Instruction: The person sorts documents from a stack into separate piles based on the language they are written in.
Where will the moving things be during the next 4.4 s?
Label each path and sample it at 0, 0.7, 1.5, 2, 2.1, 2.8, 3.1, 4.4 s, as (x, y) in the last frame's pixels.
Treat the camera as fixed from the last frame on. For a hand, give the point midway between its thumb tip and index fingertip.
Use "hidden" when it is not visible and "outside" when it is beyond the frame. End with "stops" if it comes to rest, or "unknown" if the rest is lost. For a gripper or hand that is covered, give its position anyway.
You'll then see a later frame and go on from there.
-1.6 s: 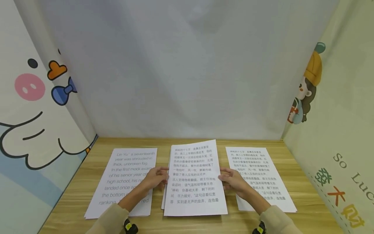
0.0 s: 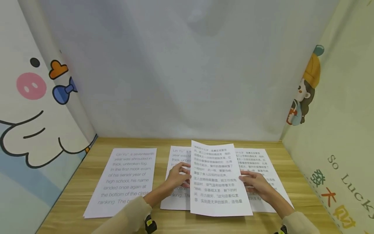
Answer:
sheet of paper with Chinese text: (217, 177) (236, 178) (259, 168) (257, 175) stops
left hand: (189, 168) (208, 169) (228, 162) (229, 168) (230, 169) (227, 171) (225, 170) (161, 165)
right hand: (234, 171) (250, 171) (271, 164) (269, 168) (268, 168) (274, 171) (274, 170) (237, 168)

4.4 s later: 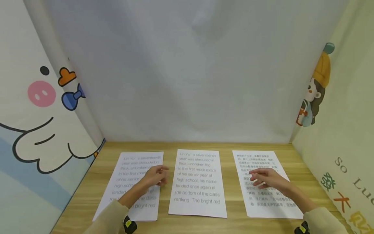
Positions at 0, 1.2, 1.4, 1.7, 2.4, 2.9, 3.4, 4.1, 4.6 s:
sheet of paper with English text: (198, 181) (198, 181) (198, 181) (198, 179) (198, 179) (199, 179) (197, 177) (186, 173) (173, 171)
left hand: (168, 168) (174, 176) (173, 176) (173, 174) (172, 176) (172, 178) (170, 177) (159, 174) (146, 172)
right hand: (245, 171) (219, 181) (219, 180) (219, 180) (221, 181) (219, 178) (217, 178) (208, 174) (195, 173)

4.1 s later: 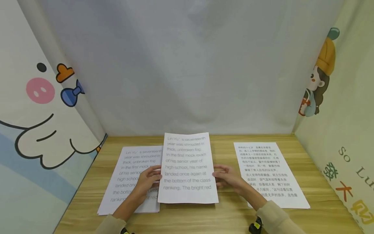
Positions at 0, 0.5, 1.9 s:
sheet of paper with English text: (187, 166) (174, 165) (139, 178)
left hand: (161, 168) (147, 166) (117, 175)
right hand: (209, 167) (196, 166) (162, 175)

